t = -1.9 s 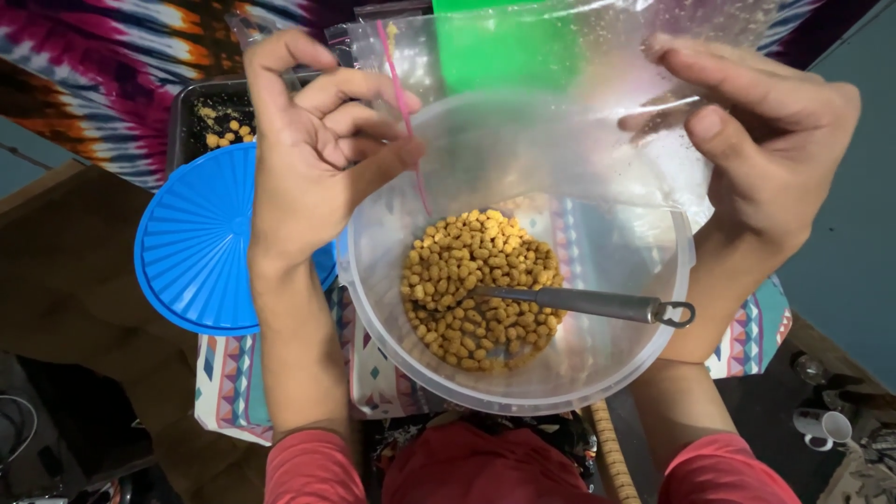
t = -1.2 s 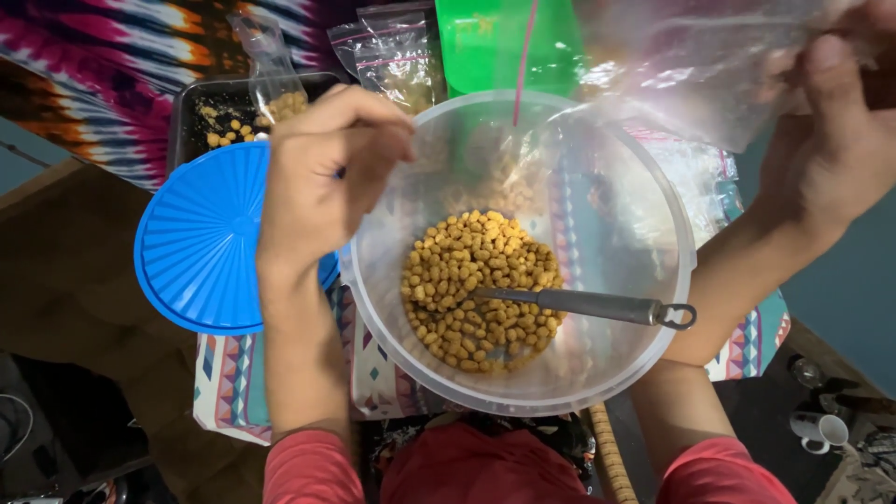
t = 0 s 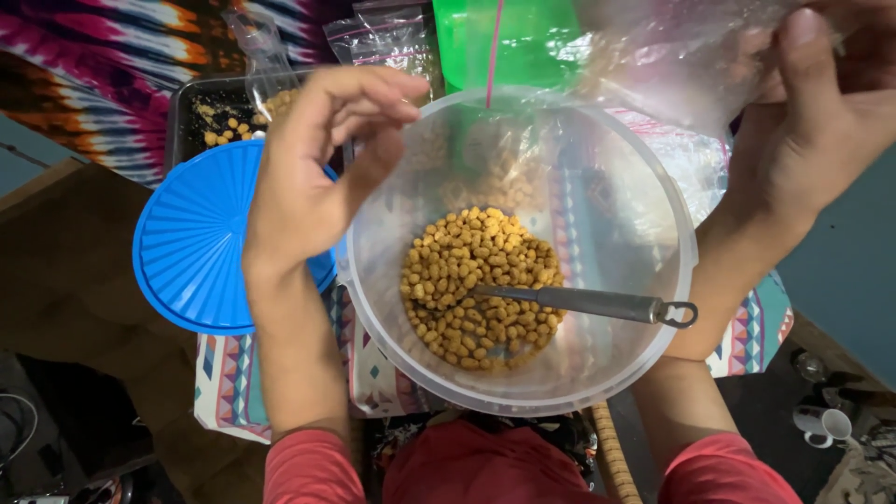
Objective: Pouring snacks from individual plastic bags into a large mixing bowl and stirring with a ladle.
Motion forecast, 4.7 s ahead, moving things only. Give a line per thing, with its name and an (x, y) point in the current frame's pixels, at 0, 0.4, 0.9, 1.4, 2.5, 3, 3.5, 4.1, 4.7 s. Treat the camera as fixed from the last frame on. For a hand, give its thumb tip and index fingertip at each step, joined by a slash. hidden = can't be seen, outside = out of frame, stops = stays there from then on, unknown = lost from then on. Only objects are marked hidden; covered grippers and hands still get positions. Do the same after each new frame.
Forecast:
empty clear zip bag with pink seal: (630, 56) (538, 77) (495, 92) (456, 169) (756, 87) (808, 163) (709, 128) (699, 134) (699, 134)
clear zip bag of yellow snacks: hidden hidden (614, 41) (614, 41) (614, 41) (614, 41) (614, 41) (617, 21) (663, 22)
left hand: (398, 131)/(396, 110) (435, 144)/(422, 115) (361, 91)/(355, 86) (410, 119)/(413, 99) (439, 157)/(434, 114) (386, 158)/(430, 99) (361, 172)/(424, 70) (414, 169)/(472, 96) (420, 179)/(464, 104)
right hand: (802, 17)/(835, 5) (688, 50)/(710, 25) (751, 29)/(744, 4) (573, 169)/(561, 87) outside (826, 73)/(832, 77) (699, 97)/(690, 66) (589, 72)/outside (686, 31)/outside

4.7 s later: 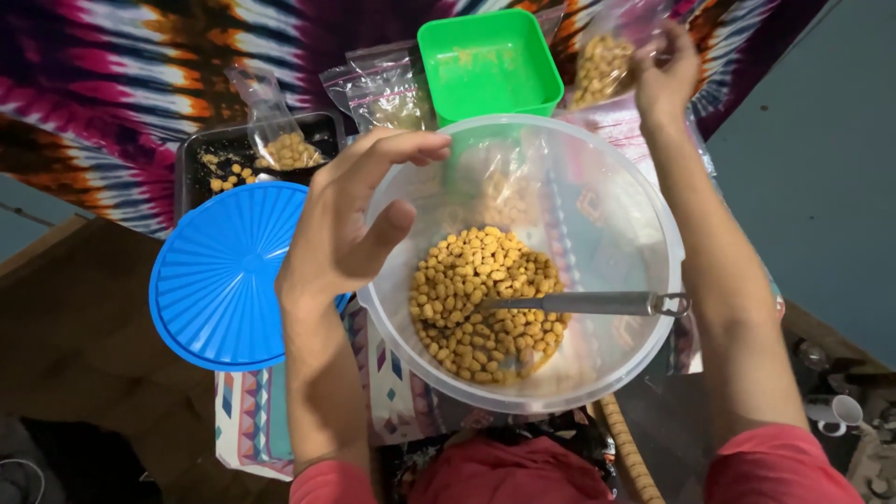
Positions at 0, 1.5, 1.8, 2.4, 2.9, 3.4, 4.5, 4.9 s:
clear zip bag of yellow snacks: (612, 56) (432, 258) (430, 258) (446, 288) (462, 280) (453, 299) (467, 278) (475, 277)
left hand: (411, 212)/(444, 143) (440, 216)/(472, 198) (434, 213)/(472, 201) (441, 221)/(458, 184) (455, 222)/(451, 213) (467, 237)/(464, 221) (466, 231)/(464, 228) (469, 242)/(465, 217)
right hand: (640, 56)/(657, 18) (502, 195)/(490, 189) (514, 202)/(500, 204) (503, 242)/(515, 245) (494, 231)/(503, 248) (479, 259)/(497, 273) (485, 235)/(501, 273) (486, 228)/(491, 267)

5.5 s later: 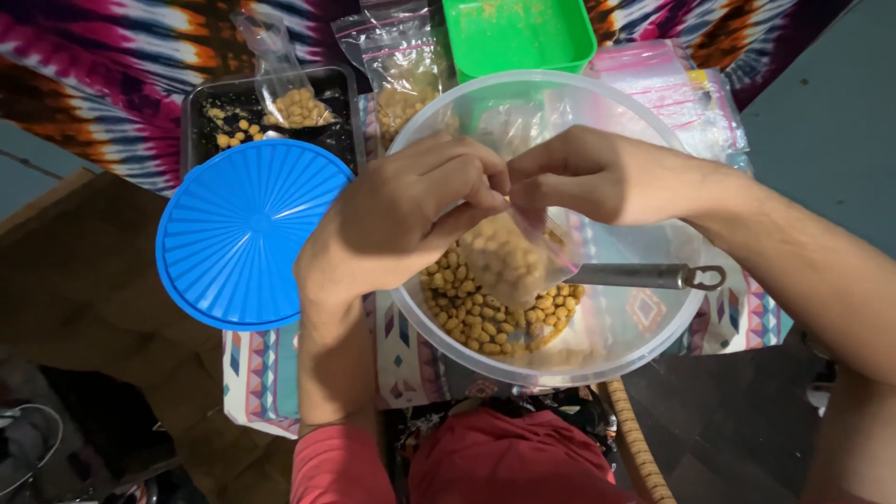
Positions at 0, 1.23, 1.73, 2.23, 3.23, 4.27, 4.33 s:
clear zip bag of yellow snacks: (514, 252) (514, 132) (403, 67) (313, 15) (434, 56) (450, 75) (449, 76)
left hand: (505, 204)/(477, 207) (454, 181)/(399, 75) (394, 135)/(390, 21) (272, 47)/(327, 15) (326, 60)/(370, 24) (352, 56)/(365, 30) (353, 56)/(362, 31)
right hand: (522, 195)/(533, 232) (587, 24)/(573, 74) unknown

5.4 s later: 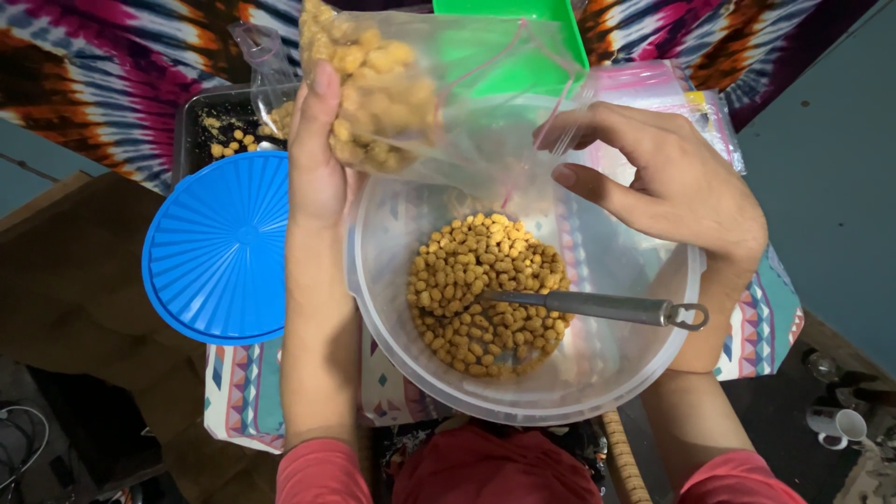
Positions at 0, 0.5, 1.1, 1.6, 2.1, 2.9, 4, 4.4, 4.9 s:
clear zip bag of yellow snacks: (434, 98) (398, 112) (397, 115) (397, 121) (391, 132) (407, 152) (422, 189) (440, 187) (464, 211)
left hand: (329, 72)/(361, 39) (264, 62)/(321, 18) (260, 64)/(315, 20) (261, 66)/(314, 23) (250, 63)/(322, 22) (320, 83)/(341, 38) (406, 169)/(406, 115) (449, 170)/(419, 154) (483, 232)/(452, 152)
right hand: (561, 169)/(547, 148) (561, 172)/(546, 143) (561, 172)/(548, 144) (561, 173)/(548, 144) (560, 175)/(547, 138) (563, 172)/(544, 143) (582, 156)/(562, 121) (593, 222)/(552, 187) (578, 266)/(524, 200)

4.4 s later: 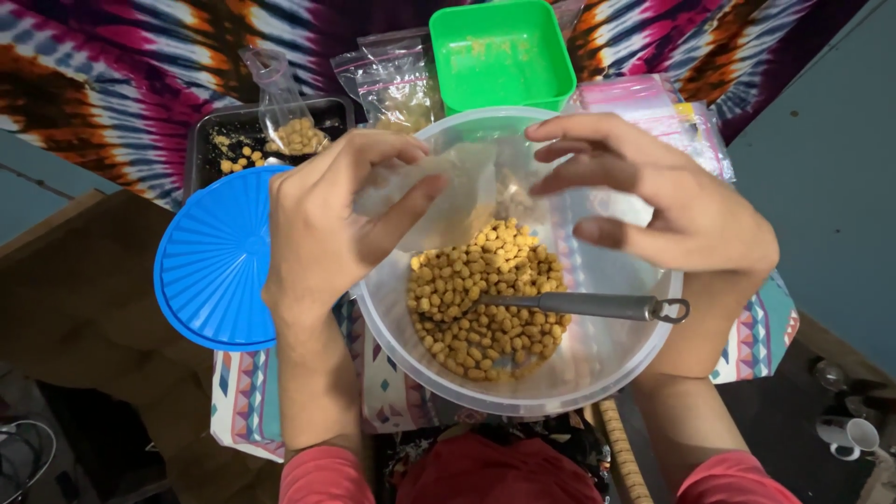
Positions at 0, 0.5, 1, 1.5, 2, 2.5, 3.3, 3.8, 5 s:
clear zip bag of yellow snacks: (434, 193) (459, 216) (497, 193) (497, 199) (493, 200) (504, 193) (484, 240) hidden (477, 228)
left hand: (441, 177)/(414, 163) (474, 234)/(445, 161) (430, 188)/(421, 138) (422, 168)/(414, 157) (411, 158)/(397, 163) (418, 149)/(412, 148) (463, 232)/(451, 139) (447, 181)/(445, 171) (430, 182)/(427, 132)
right hand: (577, 224)/(538, 192) (565, 265)/(513, 205) (623, 205)/(570, 152) (625, 212)/(566, 176) (626, 187)/(570, 156) (626, 153)/(596, 130) (501, 154)/(498, 148) (589, 133)/(582, 110) (505, 143)/(511, 156)

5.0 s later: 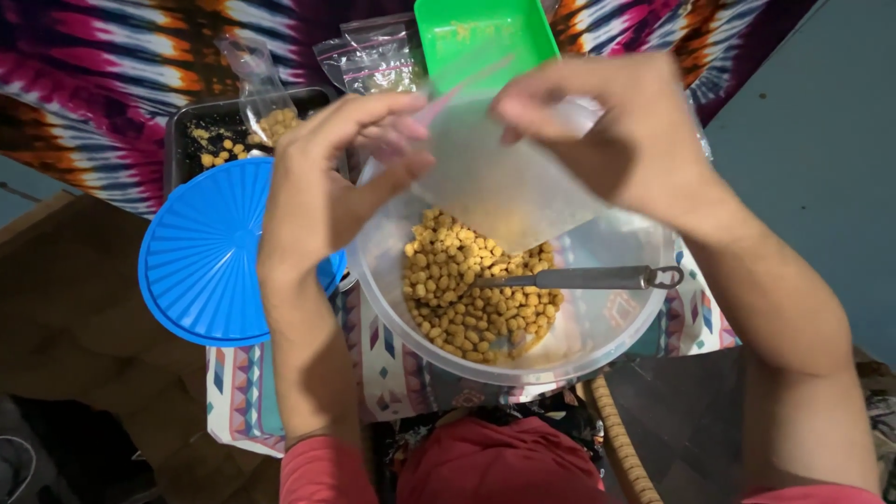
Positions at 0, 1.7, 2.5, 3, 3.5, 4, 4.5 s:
clear zip bag of yellow snacks: (497, 168) (751, 130) (676, 151) (684, 143) (674, 129) (690, 133) (690, 133)
left hand: (424, 160)/(420, 108) (435, 166)/(440, 102) (432, 171)/(445, 129) (433, 168)/(442, 129) (432, 172)/(445, 128) (450, 204)/(462, 174) (461, 187)/(475, 157)
right hand: (498, 115)/(504, 128) (776, 50)/(766, 41) (603, 205)/(626, 148) (651, 163)/(688, 140) (676, 128)/(703, 109) (570, 96)/(581, 58) (531, 69)/(551, 51)

